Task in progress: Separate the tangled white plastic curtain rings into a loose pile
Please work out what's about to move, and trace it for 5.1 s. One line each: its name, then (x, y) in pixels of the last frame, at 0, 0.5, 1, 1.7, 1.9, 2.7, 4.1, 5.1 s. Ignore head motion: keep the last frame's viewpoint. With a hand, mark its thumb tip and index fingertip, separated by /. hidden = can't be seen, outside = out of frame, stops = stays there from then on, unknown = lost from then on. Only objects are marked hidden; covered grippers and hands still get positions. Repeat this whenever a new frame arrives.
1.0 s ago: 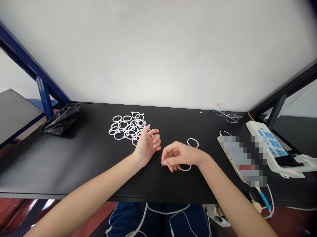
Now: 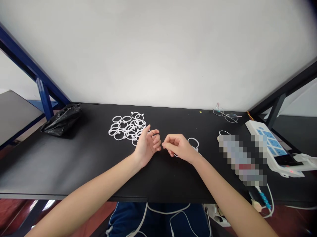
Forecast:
white plastic curtain ring: (178, 152) (176, 149) (174, 139) (166, 135) (163, 135) (158, 134) (162, 136) (168, 134)
left hand: (151, 124)/(158, 133) (155, 127)/(158, 134) (155, 126)/(157, 133) (165, 133)/(163, 139) (160, 129)/(158, 138) (156, 126)/(161, 132) (164, 131)/(159, 143) (160, 131)/(165, 132)
right hand: (162, 144)/(166, 149) (166, 139)/(173, 145) (172, 143)/(168, 136) (164, 139)/(165, 128) (164, 139)/(165, 129) (164, 136)/(164, 136) (167, 133)/(165, 136) (168, 139)/(167, 134)

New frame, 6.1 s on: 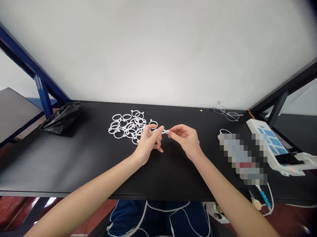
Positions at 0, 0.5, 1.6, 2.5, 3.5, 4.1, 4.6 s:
white plastic curtain ring: (162, 132) (168, 138) (168, 139) (166, 139) (154, 134) hidden hidden
white plastic curtain ring: (194, 141) (194, 141) (194, 141) (194, 141) hidden (188, 131) (183, 131)
white plastic curtain ring: hidden hidden (197, 158) (197, 158) (197, 158) (183, 144) (182, 146)
left hand: (164, 127)/(160, 129) (170, 134)/(171, 145) (167, 133)/(166, 146) (166, 132)/(166, 146) (152, 124)/(162, 134) (156, 127)/(166, 134) (162, 128)/(170, 138)
right hand: (167, 133)/(171, 131) (173, 126)/(176, 138) (172, 133)/(172, 145) (171, 132)/(173, 145) (183, 146)/(184, 137) (182, 137)/(186, 134) (180, 136)/(183, 138)

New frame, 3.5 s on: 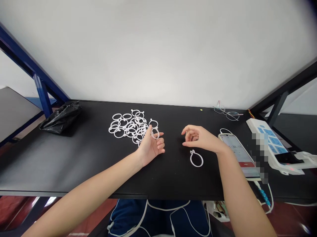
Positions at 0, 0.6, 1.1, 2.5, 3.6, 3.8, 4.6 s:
white plastic curtain ring: hidden (188, 130) (183, 131) (169, 138) (164, 144) (165, 143) hidden
white plastic curtain ring: (197, 159) (184, 143) stops
left hand: (153, 123)/(162, 134) (157, 126)/(167, 133) (162, 127)/(171, 138) (173, 136)/(172, 143) (176, 145)/(171, 143) (176, 144)/(171, 142) (170, 146)/(170, 141)
right hand: (184, 145)/(184, 137) (182, 136)/(187, 133) (180, 135)/(184, 137) (172, 135)/(171, 135) (174, 137)/(176, 143) (176, 137)/(177, 141) (176, 142)/(179, 140)

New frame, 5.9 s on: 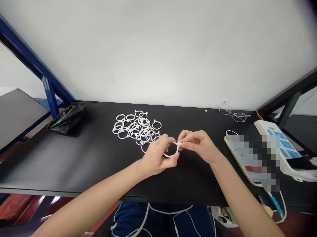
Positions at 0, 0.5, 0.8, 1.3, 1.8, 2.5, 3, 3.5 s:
white plastic curtain ring: (171, 149) (164, 150) (163, 149) (167, 144) (175, 134) hidden hidden hidden
pile of white curtain rings: (137, 128) (137, 128) (137, 128) (137, 128) (137, 128) (136, 129) (151, 131) (166, 136)
left hand: (178, 153)/(176, 146) (171, 150)/(171, 151) (169, 149)/(169, 152) (174, 143)/(172, 142) (153, 121)/(151, 116) (141, 128)/(141, 110) (157, 132)/(158, 122) (167, 130)/(166, 122)
right hand: (181, 145)/(181, 145) (175, 145)/(175, 149) (174, 145)/(175, 149) (174, 141)/(171, 138) (179, 130)/(179, 132) (137, 146)/(145, 117) (151, 138)/(150, 119) (171, 130)/(169, 126)

